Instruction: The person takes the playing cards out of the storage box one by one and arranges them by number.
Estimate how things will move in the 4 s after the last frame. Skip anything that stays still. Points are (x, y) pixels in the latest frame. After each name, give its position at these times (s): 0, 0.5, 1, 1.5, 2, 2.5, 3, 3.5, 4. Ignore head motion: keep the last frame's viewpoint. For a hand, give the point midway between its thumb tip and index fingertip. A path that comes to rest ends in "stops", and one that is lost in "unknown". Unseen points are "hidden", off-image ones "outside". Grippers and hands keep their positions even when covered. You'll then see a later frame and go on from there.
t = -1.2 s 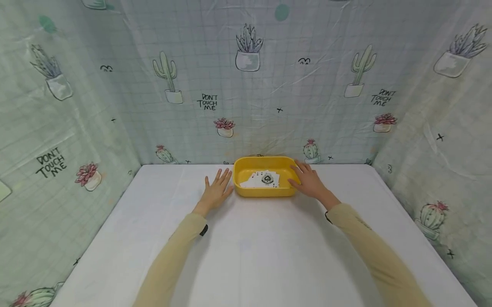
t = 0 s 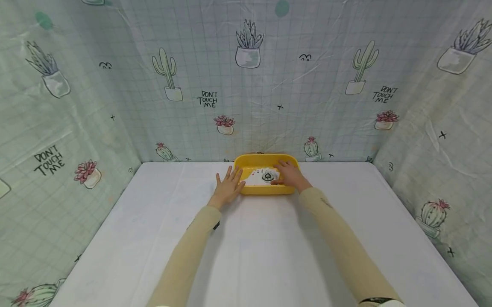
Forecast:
ace of spades playing card: (268, 177) (268, 177) (268, 176) (267, 176) (267, 172) (268, 168) (267, 169) (269, 179) (268, 190)
right hand: (271, 175) (263, 176) (264, 177) (263, 177) (262, 174) (263, 170) (263, 172) (264, 183) (263, 194)

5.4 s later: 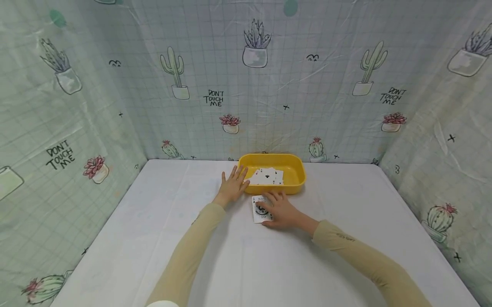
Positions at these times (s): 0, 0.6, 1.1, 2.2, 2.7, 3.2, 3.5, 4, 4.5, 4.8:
right hand: (257, 215) (257, 215) (256, 215) (261, 205) (268, 190) (272, 179) (273, 174) (269, 172) stops

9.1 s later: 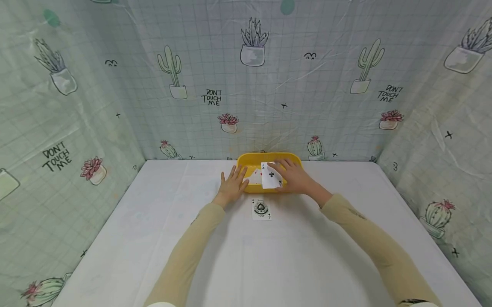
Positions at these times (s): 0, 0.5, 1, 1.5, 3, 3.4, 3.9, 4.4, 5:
ace of clubs playing card: (271, 175) (274, 185) (277, 196) (280, 200) (281, 207) stops
right hand: (269, 178) (274, 188) (276, 199) (279, 205) (280, 209) (280, 209) (280, 206) (280, 198) (279, 184)

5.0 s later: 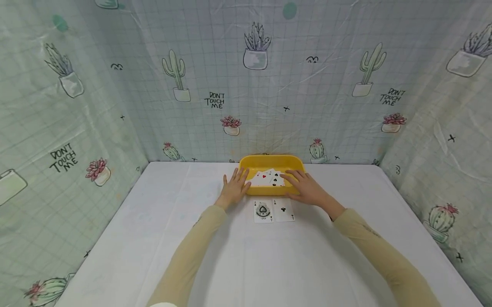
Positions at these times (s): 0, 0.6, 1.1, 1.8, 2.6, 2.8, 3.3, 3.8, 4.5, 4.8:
right hand: (281, 186) (274, 177) (269, 173) (262, 173) (259, 179) (260, 180) (259, 179) (260, 179) (266, 177) (268, 173)

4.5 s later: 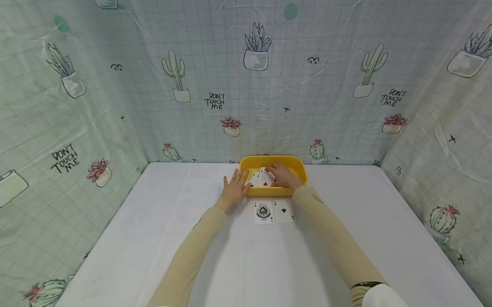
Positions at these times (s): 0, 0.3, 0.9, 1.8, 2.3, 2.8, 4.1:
two of hearts playing card: (266, 178) (267, 176) (271, 172) (279, 171) (289, 175) (293, 185) (291, 218)
right hand: (266, 178) (268, 174) (270, 172) (279, 172) (290, 177) (295, 186) (292, 219)

